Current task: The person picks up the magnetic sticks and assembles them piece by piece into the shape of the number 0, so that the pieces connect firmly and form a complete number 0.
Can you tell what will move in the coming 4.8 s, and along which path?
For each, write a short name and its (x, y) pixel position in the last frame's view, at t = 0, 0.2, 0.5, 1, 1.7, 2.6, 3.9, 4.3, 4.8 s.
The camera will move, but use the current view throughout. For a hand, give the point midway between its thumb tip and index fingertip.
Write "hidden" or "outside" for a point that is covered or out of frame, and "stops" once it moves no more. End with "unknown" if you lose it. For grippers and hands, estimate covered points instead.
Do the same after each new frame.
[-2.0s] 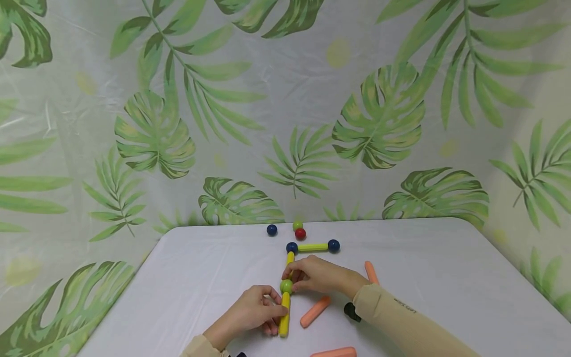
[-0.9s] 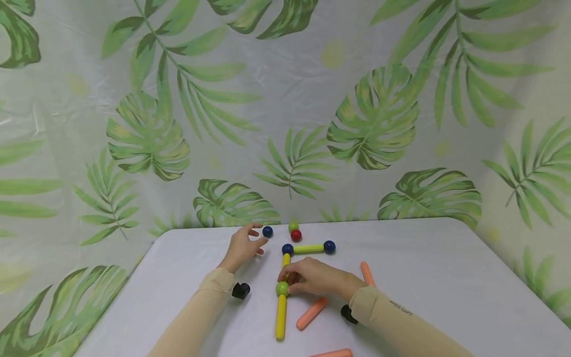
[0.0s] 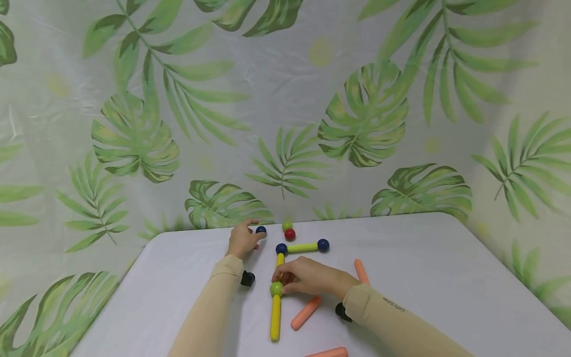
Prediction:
dark blue magnetic ball: (261, 231) (261, 231) (262, 233) (260, 241) (258, 277) (260, 333) (266, 348) (268, 348) (273, 349)
left hand: (266, 227) (268, 227) (270, 230) (267, 239) (263, 277) (265, 330) (271, 345) (275, 344) (281, 346)

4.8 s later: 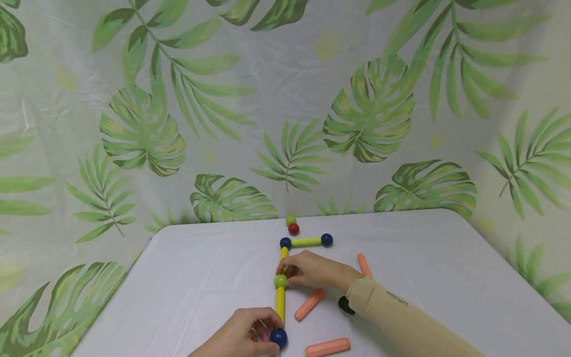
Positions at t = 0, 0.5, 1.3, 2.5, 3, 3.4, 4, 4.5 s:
salmon pink magnetic stick: (310, 304) (310, 304) (309, 305) (318, 320) (316, 324) (313, 328) stops
right hand: (286, 280) (302, 283) (321, 298) (332, 314) (331, 319) stops

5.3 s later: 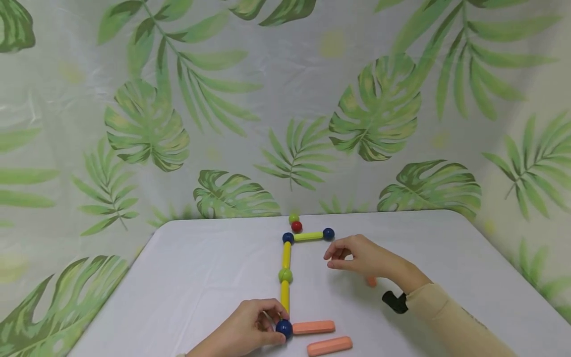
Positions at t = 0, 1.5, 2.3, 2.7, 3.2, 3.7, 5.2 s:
red magnetic ball: (297, 227) (295, 226) (296, 226) (297, 225) (304, 228) (313, 239) (347, 302)
right hand: (330, 263) (299, 223) (297, 226) (298, 226) (304, 229) (315, 241) (349, 299)

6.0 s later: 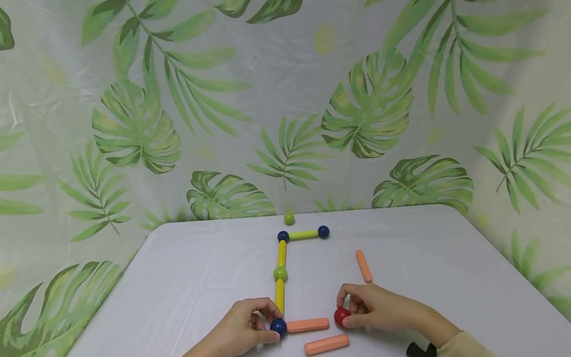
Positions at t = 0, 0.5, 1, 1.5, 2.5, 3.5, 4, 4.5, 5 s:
salmon pink magnetic stick: (327, 344) (327, 344) (327, 344) (327, 344) (326, 345) (321, 352) (314, 352) (330, 337) (334, 311)
right hand: (344, 312) (340, 313) (340, 314) (341, 317) (332, 337) (326, 356) outside (331, 335) (335, 304)

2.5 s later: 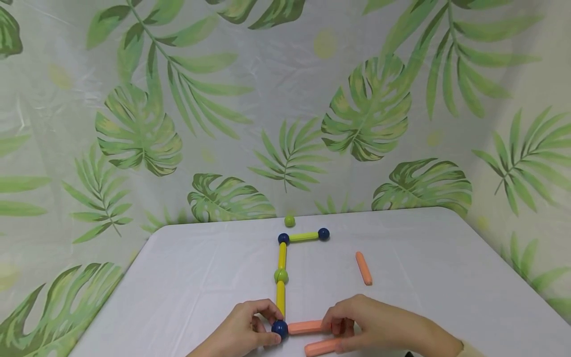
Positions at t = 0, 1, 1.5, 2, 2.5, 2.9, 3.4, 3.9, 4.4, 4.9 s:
salmon pink magnetic stick: (327, 346) (321, 353) (314, 353) (330, 338) (334, 312) (337, 292) (338, 291) (337, 293) stops
right hand: (332, 337) outside outside (331, 336) (335, 305) (338, 287) (338, 286) (338, 289) (337, 292) (335, 293)

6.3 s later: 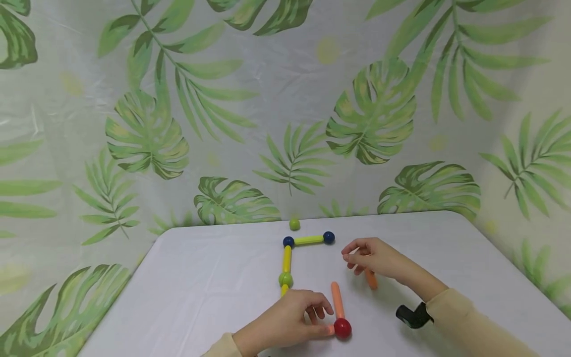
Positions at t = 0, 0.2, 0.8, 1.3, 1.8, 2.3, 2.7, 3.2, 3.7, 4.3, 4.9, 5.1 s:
light green magnetic ball: (294, 224) (294, 224) (294, 224) (294, 224) (294, 222) (295, 225) (299, 223) (298, 223) (309, 227) (319, 239) (327, 256) (329, 262)
left hand: (334, 322) (343, 324) (350, 324) (348, 325) (349, 326) (349, 326) (350, 326) (350, 328) stops
right hand: (346, 256) (341, 241) (315, 219) (302, 220) (296, 222) (297, 227) (301, 225) (300, 224) (310, 228) (322, 241) (330, 257) (332, 262)

